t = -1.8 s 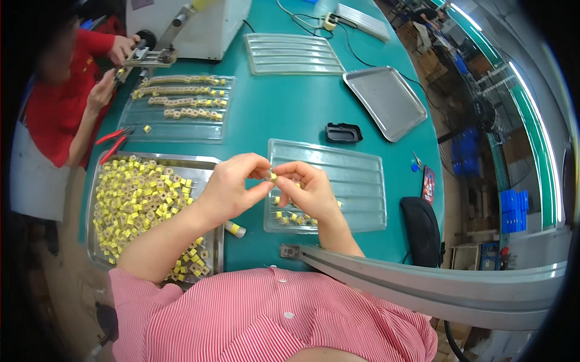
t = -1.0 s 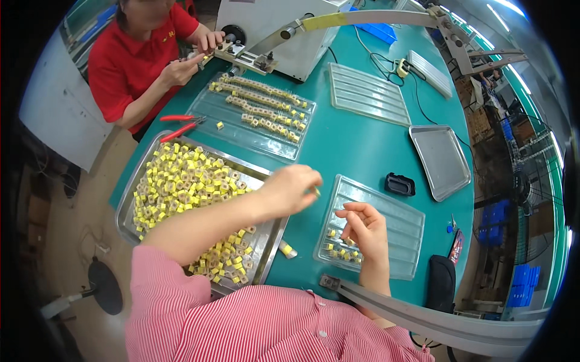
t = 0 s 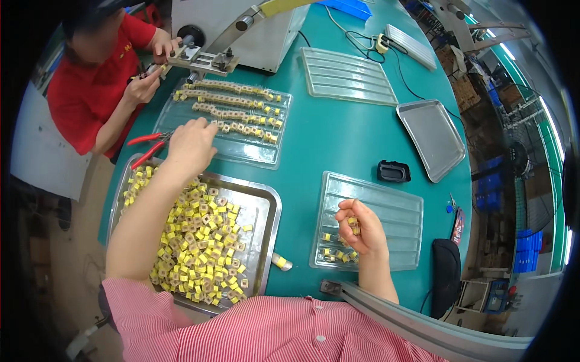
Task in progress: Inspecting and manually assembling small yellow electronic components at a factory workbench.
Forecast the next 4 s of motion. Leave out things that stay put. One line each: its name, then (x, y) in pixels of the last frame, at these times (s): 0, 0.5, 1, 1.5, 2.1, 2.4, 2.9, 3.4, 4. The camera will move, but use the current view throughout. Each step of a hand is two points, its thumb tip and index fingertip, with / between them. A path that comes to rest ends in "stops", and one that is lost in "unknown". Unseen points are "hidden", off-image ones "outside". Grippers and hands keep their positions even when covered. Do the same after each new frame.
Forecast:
small yellow-taped coil component: (224, 159) (196, 142) (196, 142) (196, 142) (196, 142) (196, 142) (196, 142) (196, 142) hidden
small yellow-taped coil component: (353, 221) (353, 220) (354, 213) hidden hidden hidden hidden hidden (349, 206)
small yellow-taped coil component: (355, 230) (356, 229) (357, 223) hidden hidden hidden (348, 220) stops
left hand: (210, 150)/(210, 135) (238, 169)/(238, 151) (325, 224)/(336, 202) (352, 234)/(365, 218) (351, 235)/(353, 229) (353, 229)/(357, 225) (344, 209)/(355, 198) (343, 213)/(357, 200) (381, 238)/(301, 36)
right hand: (357, 202)/(341, 205) (360, 200)/(342, 205) (366, 192)/(347, 197) (375, 191)/(347, 193) (374, 191)/(344, 195) (375, 192)/(343, 194) (359, 201)/(343, 206) (354, 202)/(342, 203) (358, 204)/(345, 201)

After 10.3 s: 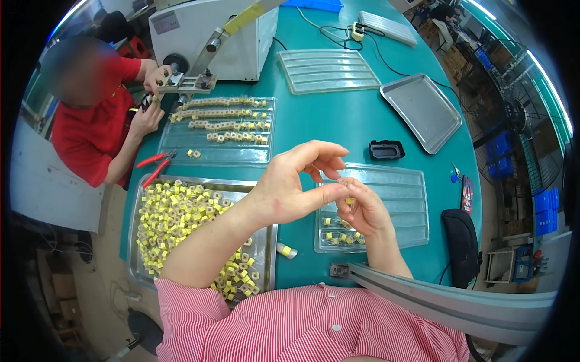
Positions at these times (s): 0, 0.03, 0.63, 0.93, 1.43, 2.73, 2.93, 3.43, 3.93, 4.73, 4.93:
small yellow-taped coil component: (344, 184) (344, 183) (347, 186) (340, 184) (334, 187) (343, 190) (342, 192) (347, 192) (349, 198) (342, 207) (346, 210)
left hand: (339, 193)/(343, 152) (339, 193)/(343, 153) (336, 199)/(344, 170) (328, 193)/(332, 168) (335, 197)/(337, 174) (332, 187)/(332, 183) (333, 191)/(335, 189) (341, 202)/(341, 190) (344, 203)/(345, 193) (339, 207)/(342, 195) (343, 210)/(346, 198)
right hand: (352, 185)/(340, 183) (352, 185)/(340, 183) (353, 185)/(343, 183) (347, 185)/(338, 182) (347, 187)/(336, 185) (347, 190)/(339, 192) (348, 193)/(338, 197) (353, 189)/(341, 194) (355, 195)/(340, 195) (346, 206)/(341, 203) (346, 211)/(343, 203)

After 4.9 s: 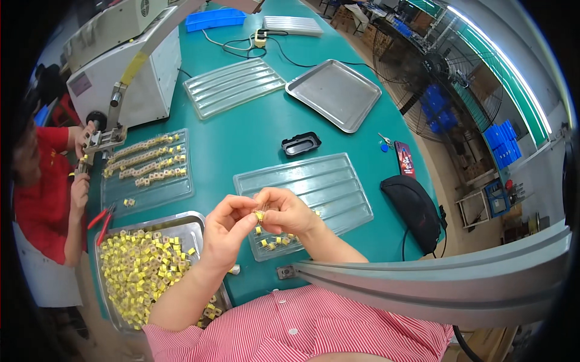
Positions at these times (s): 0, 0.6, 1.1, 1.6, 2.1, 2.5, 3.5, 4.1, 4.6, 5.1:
left hand: (253, 217)/(253, 205) (250, 220)/(251, 209) (249, 220)/(252, 209) (255, 222)/(246, 204) (249, 212)/(243, 211) (242, 214)/(239, 213) (251, 224)/(247, 213) (248, 221)/(246, 209) (255, 224)/(248, 207) (254, 225)/(252, 214)
right hand: (261, 217)/(255, 211) (262, 224)/(256, 215) (261, 225)/(255, 215) (257, 207)/(253, 205) (256, 213)/(252, 211) (254, 214)/(250, 213) (255, 221)/(253, 217) (257, 205)/(250, 210) (258, 208)/(251, 212) (259, 217)/(255, 219)

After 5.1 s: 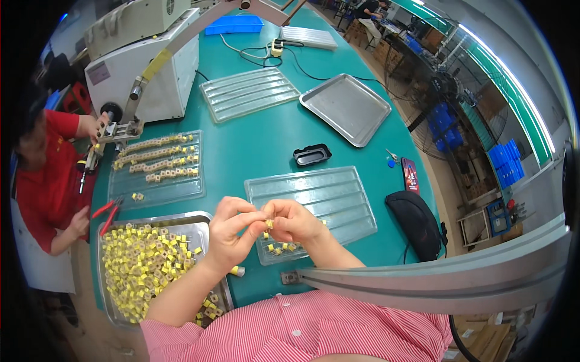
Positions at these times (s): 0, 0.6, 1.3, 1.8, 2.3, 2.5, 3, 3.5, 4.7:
left hand: (267, 228)/(265, 217) (266, 227)/(269, 211) (266, 229)/(265, 200) (265, 231)/(271, 200) (263, 228)/(270, 202) (263, 224)/(255, 199) (263, 221)/(259, 212) (257, 225)/(251, 222) (263, 234)/(257, 233)
right hand: (271, 220)/(267, 223) (275, 226)/(272, 215) (274, 235)/(271, 221) (274, 234)/(271, 223) (272, 227)/(269, 221) (269, 210)/(266, 212) (268, 210)/(265, 211) (266, 224)/(265, 224) (269, 229)/(267, 229)

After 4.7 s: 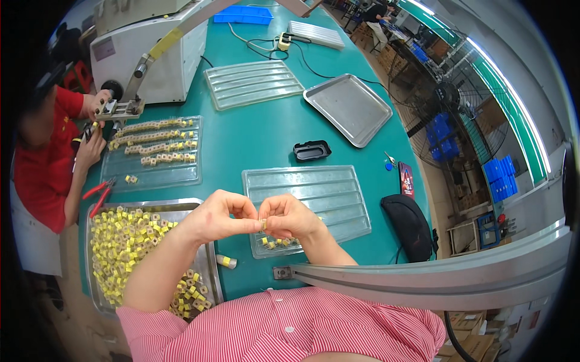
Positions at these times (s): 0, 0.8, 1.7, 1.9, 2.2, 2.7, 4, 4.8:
small yellow-taped coil component: (264, 224) (265, 215) (199, 179) (150, 176) (133, 179) hidden hidden hidden
small yellow-taped coil component: hidden hidden (282, 205) (280, 206) (278, 201) (267, 201) stops
left hand: (260, 226)/(253, 225) (261, 225)/(258, 217) (194, 180)/(189, 179) (149, 177)/(146, 175) (129, 179)/(128, 178) (252, 204)/(250, 193) (260, 200)/(262, 190) (259, 207)/(258, 196)
right hand: (265, 222)/(262, 222) (267, 211)/(263, 212) (275, 182)/(258, 190) (276, 179)/(258, 189) (282, 174)/(262, 182) (281, 173)/(255, 182) (275, 188)/(258, 191) (273, 194)/(263, 195)

